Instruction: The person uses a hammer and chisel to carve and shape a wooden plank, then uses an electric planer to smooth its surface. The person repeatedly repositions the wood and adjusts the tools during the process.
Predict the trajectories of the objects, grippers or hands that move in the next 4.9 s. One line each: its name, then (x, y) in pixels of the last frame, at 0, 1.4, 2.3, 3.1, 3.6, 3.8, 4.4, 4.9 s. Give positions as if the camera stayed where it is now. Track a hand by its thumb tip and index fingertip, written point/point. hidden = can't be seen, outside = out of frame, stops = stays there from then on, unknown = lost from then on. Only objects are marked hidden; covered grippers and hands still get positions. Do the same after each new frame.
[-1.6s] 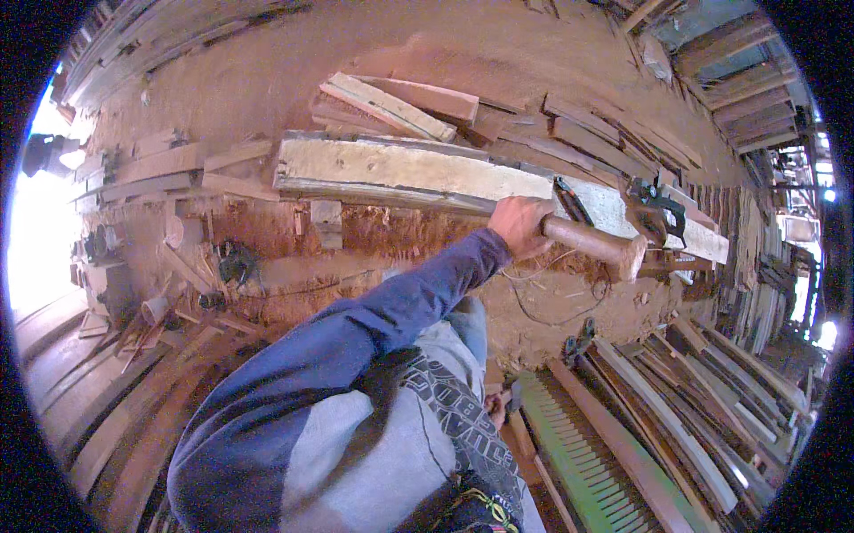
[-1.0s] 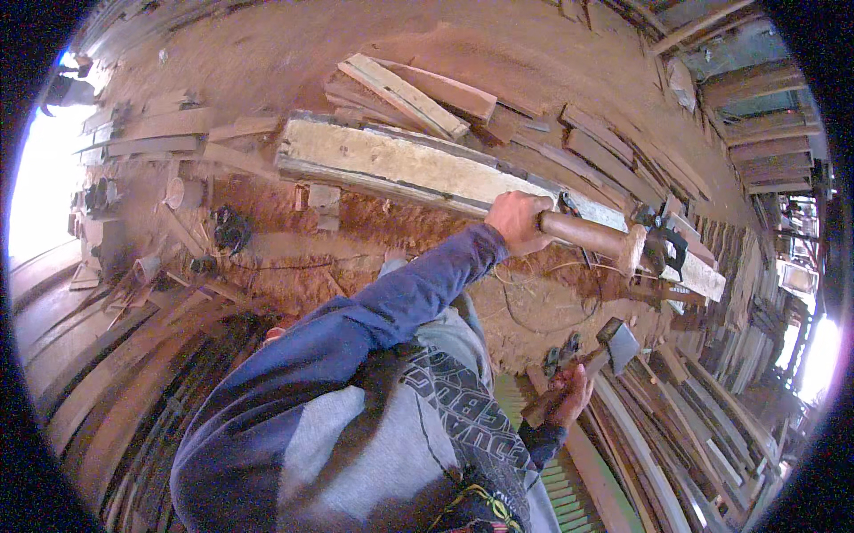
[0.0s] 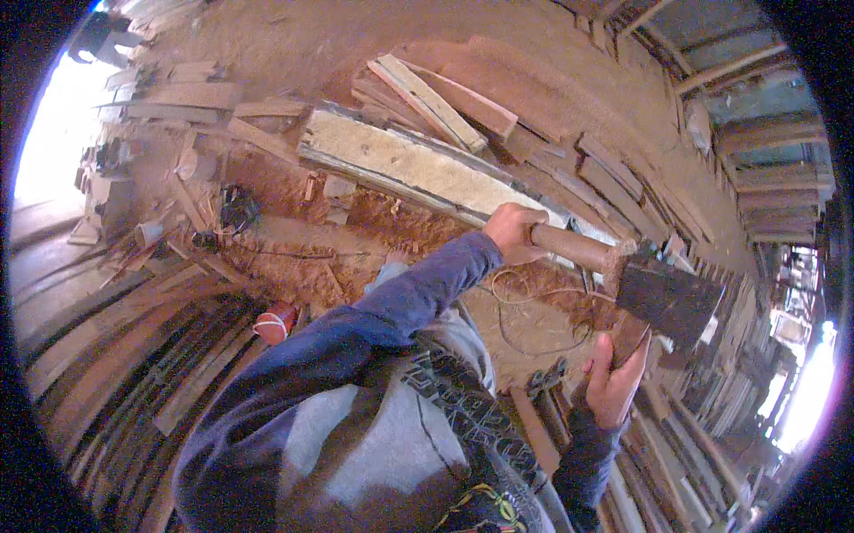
wooden-handled chisel: (547, 237) (530, 231) (534, 240) (554, 262) (513, 142) (457, 151) (459, 201) (391, 130)
short hatchet-style hammer: (640, 317) (736, 459) (657, 269) (626, 299) (585, 348) (578, 351) (565, 349) (570, 338)
left hand: (542, 247)/(538, 231) (528, 241)/(523, 227) (534, 253)/(534, 238) (545, 264)/(544, 253) (523, 160)/(502, 143) (457, 170)/(442, 155) (449, 204)/(449, 197) (418, 133)/(415, 130)
right hand: (640, 350)/(647, 341) (687, 389)/(702, 366) (584, 279)/(619, 264) (604, 290)/(610, 280) (578, 342)/(580, 337) (567, 347)/(570, 335) (555, 347)/(556, 334) (557, 334)/(554, 328)

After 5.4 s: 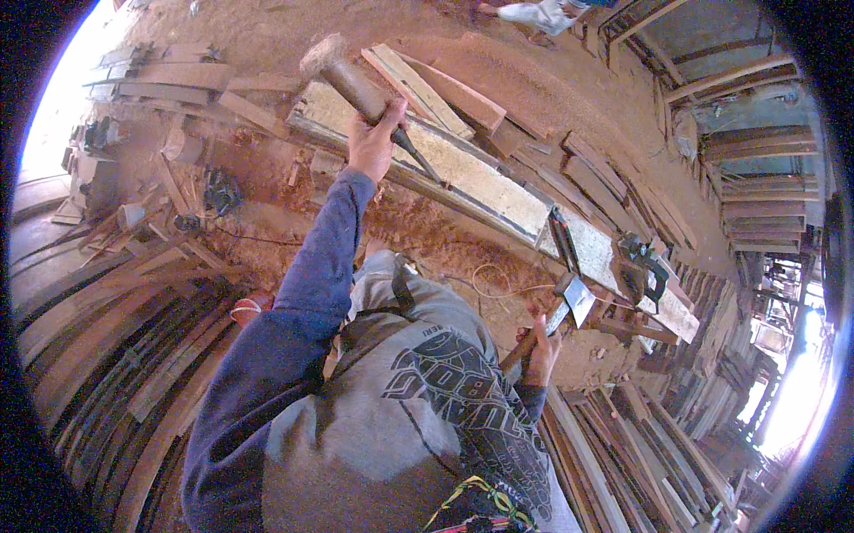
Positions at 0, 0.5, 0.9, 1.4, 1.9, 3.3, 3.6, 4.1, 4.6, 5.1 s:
wooden-handled chisel: (376, 109) (383, 111) (393, 111) (410, 115) (454, 116) (467, 124) (466, 122) (441, 126) (342, 135) (415, 105)
short hatchet-style hammer: (559, 313) (557, 319) (559, 312) (559, 291) (699, 134) hidden (585, 116) (533, 182) (533, 192) (538, 194)
left hand: (399, 108)/(398, 112) (413, 105)/(408, 109) (420, 104)/(413, 113) (440, 113)/(432, 123) (478, 127)/(467, 124) (483, 138)/(474, 123) (484, 138)/(474, 126) (468, 122)/(456, 119) (333, 108)/(332, 116) (440, 104)/(434, 105)
right hand: (542, 315)/(542, 309) (540, 318)/(537, 314) (542, 315)/(540, 307) (531, 307)/(534, 303) (677, 179)/(664, 165) unknown

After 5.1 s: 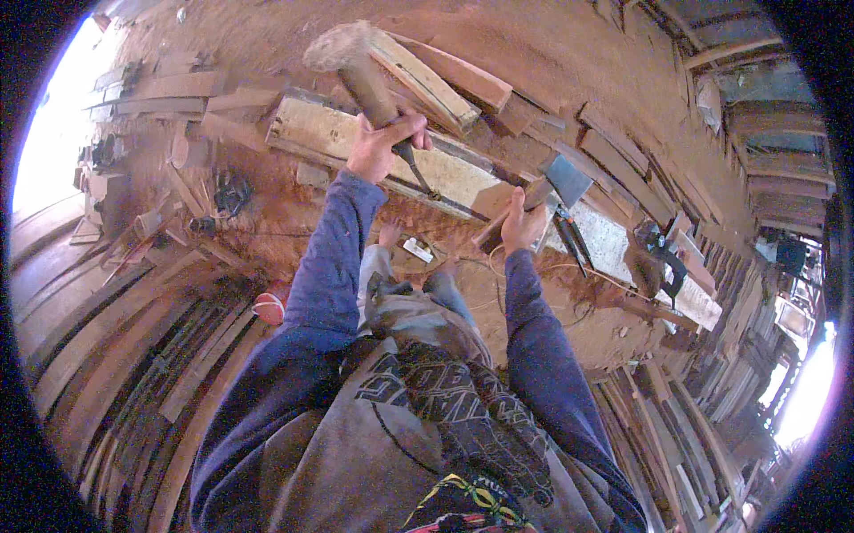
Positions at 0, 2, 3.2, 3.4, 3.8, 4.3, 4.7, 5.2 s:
wooden-handled chisel: (384, 120) (426, 196) (423, 234) (411, 217) (404, 210) (397, 235) (348, 165) (354, 158)
short hatchet-style hammer: (544, 191) (541, 190) (553, 184) (564, 198) (517, 324) (487, 346) (490, 329) (479, 316)
left hand: (412, 115)/(406, 116) (422, 209)/(410, 189) (436, 258)/(422, 212) (423, 241)/(415, 202) (394, 227)/(395, 191) (390, 242)/(394, 212) (347, 177)/(343, 150) (346, 176)/(348, 144)
right hand: (521, 188)/(525, 193) (518, 188)/(525, 191) (525, 182)/(533, 177) (537, 199)/(548, 187) (493, 316)/(501, 317) (466, 337)/(480, 335) (459, 327)/(471, 329) (446, 314)/(460, 316)

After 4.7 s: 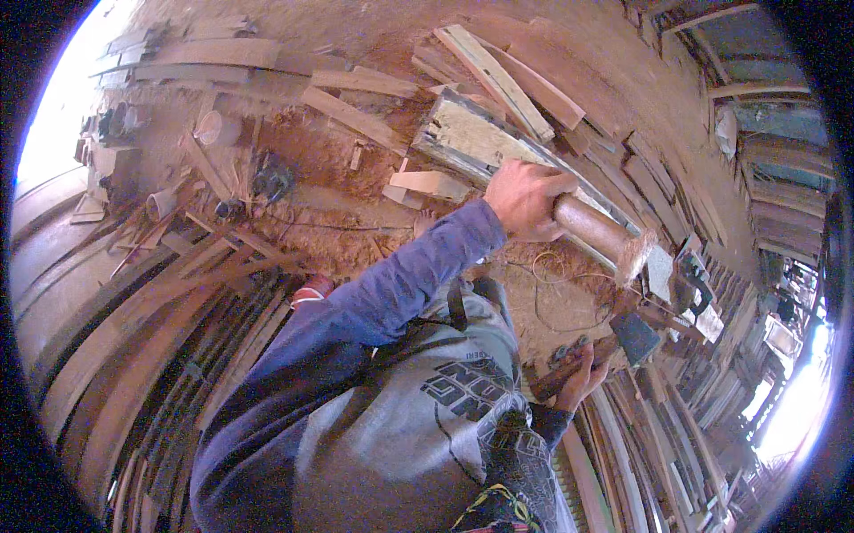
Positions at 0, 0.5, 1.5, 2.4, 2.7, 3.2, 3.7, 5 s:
wooden-handled chisel: (566, 212) (564, 204) (542, 181) (543, 186) (536, 186) (537, 191) (552, 214) (544, 203)
short hatchet-style hammer: (612, 345) (617, 337) (652, 297) (711, 377) (734, 373) (638, 300) (660, 299) (616, 218)
left hand: (560, 222)/(564, 197) (551, 218)/(560, 189) (543, 201)/(546, 174) (538, 203)/(540, 180) (533, 202)/(535, 179) (532, 203)/(534, 180) (543, 217)/(546, 196) (534, 208)/(539, 189)
right hand: (591, 344)/(594, 344) (593, 335)/(597, 336) (617, 321)/(619, 316) (626, 323)/(631, 301) (677, 352)/(677, 341) (601, 312)/(609, 300) (616, 296)/(637, 282) (593, 225)/(599, 213)

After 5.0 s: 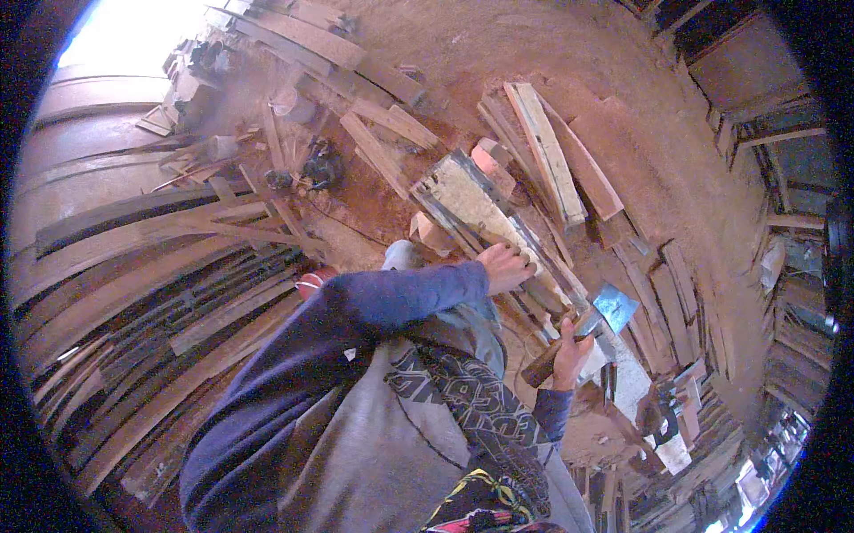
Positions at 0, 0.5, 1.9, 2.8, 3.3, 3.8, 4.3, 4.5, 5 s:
wooden-handled chisel: (527, 282) (523, 287) (431, 173) (407, 169) (372, 161) (395, 152) (359, 145) (356, 146) (383, 88)
short hatchet-style hammer: (594, 321) (592, 342) (560, 311) (559, 303) (560, 310) (568, 312) stops
left hand: (516, 284)/(527, 267) (522, 273)/(528, 261) (443, 200)/(421, 170) (414, 184)/(397, 174) (389, 176)/(386, 172) (412, 166)/(390, 158) (389, 154)/(385, 147) (389, 149)/(385, 143) (416, 101)/(404, 97)
right hand: (566, 320)/(580, 310) (568, 340)/(578, 336) (529, 309)/(543, 305) (531, 299)/(544, 301) (535, 304)/(542, 306) (542, 305)/(546, 307) stops

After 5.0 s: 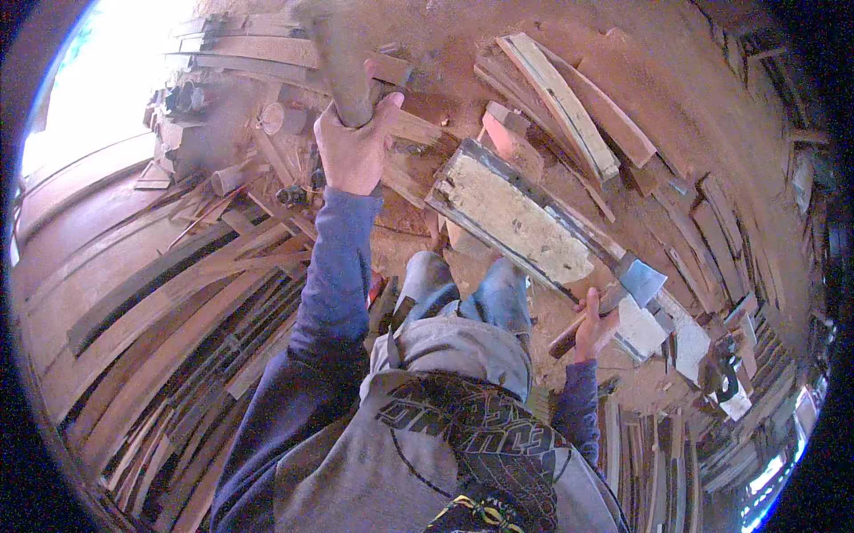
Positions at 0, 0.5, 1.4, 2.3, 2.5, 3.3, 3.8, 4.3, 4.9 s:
wooden-handled chisel: (352, 100) (412, 180) (384, 167) (396, 157) (389, 153) (387, 148) (494, 174) stops
short hatchet-style hammer: (621, 292) (620, 297) (685, 353) (684, 363) stops
black and orange pincers: (669, 341) (669, 341) (669, 341) (669, 341) (664, 337) (597, 399) (570, 364) (581, 355) (589, 352)
pale wooden plank with dark edges: (542, 240) (542, 240) (542, 240) (542, 240) (542, 240) (542, 240) (577, 271) stops
left hand: (397, 105)/(382, 101) (432, 201)/(409, 191) (394, 178)/(384, 170) (397, 177)/(385, 164) (391, 174)/(379, 156) (405, 161)/(386, 141) (499, 157)/(511, 151) (497, 166)/(509, 156) (501, 167)/(508, 159)
right hand: (595, 289)/(597, 289) (587, 293)/(593, 288) (671, 360)/(682, 359) (653, 353)/(678, 346) (653, 352)/(673, 343) (567, 410)/(580, 402) (551, 393)/(556, 364) (579, 396)/(565, 363) (594, 390)/(575, 370)

